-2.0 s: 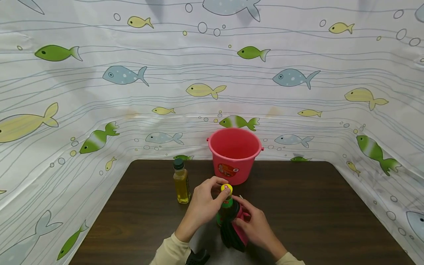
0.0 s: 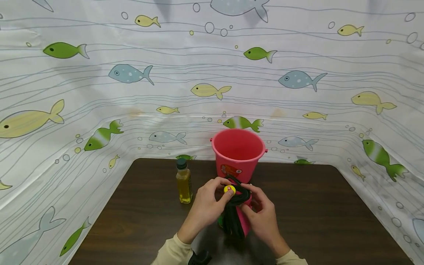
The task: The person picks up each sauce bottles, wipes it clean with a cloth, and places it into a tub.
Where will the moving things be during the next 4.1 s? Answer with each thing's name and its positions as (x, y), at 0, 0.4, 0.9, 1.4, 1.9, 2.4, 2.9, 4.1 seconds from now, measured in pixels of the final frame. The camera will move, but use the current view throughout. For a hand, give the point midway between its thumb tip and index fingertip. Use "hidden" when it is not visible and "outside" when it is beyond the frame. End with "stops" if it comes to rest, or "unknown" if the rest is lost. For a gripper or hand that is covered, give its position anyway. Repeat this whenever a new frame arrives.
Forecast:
pink and dark green cloth: (238, 211) (238, 210) (238, 211) (236, 215) (236, 223) (238, 231) (238, 231) (239, 211)
right hand: (236, 194) (237, 194) (234, 195) (227, 197) (228, 206) (231, 215) (229, 216) (236, 195)

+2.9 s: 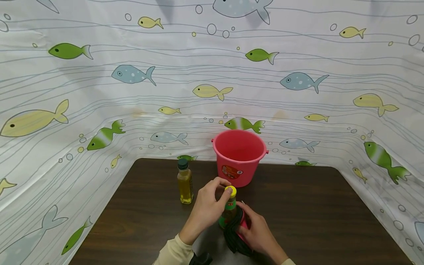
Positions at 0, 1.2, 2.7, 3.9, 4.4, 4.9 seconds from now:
pink and dark green cloth: (239, 232) (239, 212) (237, 220) (239, 232) (241, 230) (242, 219)
right hand: (230, 217) (237, 196) (227, 201) (230, 216) (231, 211) (235, 203)

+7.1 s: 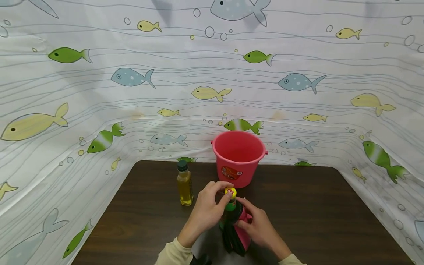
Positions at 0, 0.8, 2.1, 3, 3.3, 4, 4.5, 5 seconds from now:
pink and dark green cloth: (238, 229) (240, 233) (241, 211) (236, 217) (236, 220) (238, 229) stops
right hand: (229, 212) (231, 215) (237, 197) (229, 199) (229, 202) (230, 211) stops

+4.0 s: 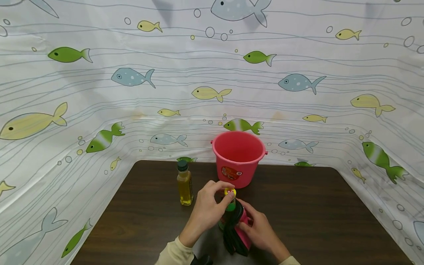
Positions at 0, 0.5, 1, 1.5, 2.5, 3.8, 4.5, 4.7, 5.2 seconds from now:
pink and dark green cloth: (238, 230) (239, 231) (239, 231) (242, 224) (242, 212) (239, 229) stops
right hand: (230, 212) (230, 214) (233, 212) (237, 207) (239, 198) (231, 213) (233, 217) (232, 215) (236, 210)

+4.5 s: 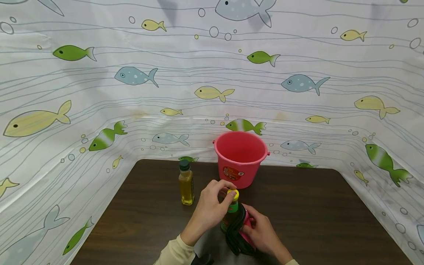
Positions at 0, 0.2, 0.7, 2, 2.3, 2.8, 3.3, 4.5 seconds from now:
pink and dark green cloth: (241, 231) (241, 231) (243, 229) (245, 214) (243, 215) (238, 222) (240, 232) (243, 235)
right hand: (234, 217) (234, 215) (238, 210) (243, 198) (238, 198) (232, 203) (232, 213) (238, 212)

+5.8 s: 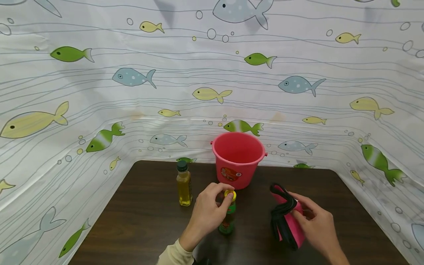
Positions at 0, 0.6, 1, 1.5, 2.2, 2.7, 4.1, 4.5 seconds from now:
pink and dark green cloth: (288, 218) (338, 235) (327, 236) (332, 234) stops
left hand: (230, 195) (229, 195) (230, 195) (230, 195) (234, 197) (236, 203) stops
right hand: (287, 202) (335, 222) (318, 227) (304, 233) (300, 220) (290, 192) (243, 161) (244, 164)

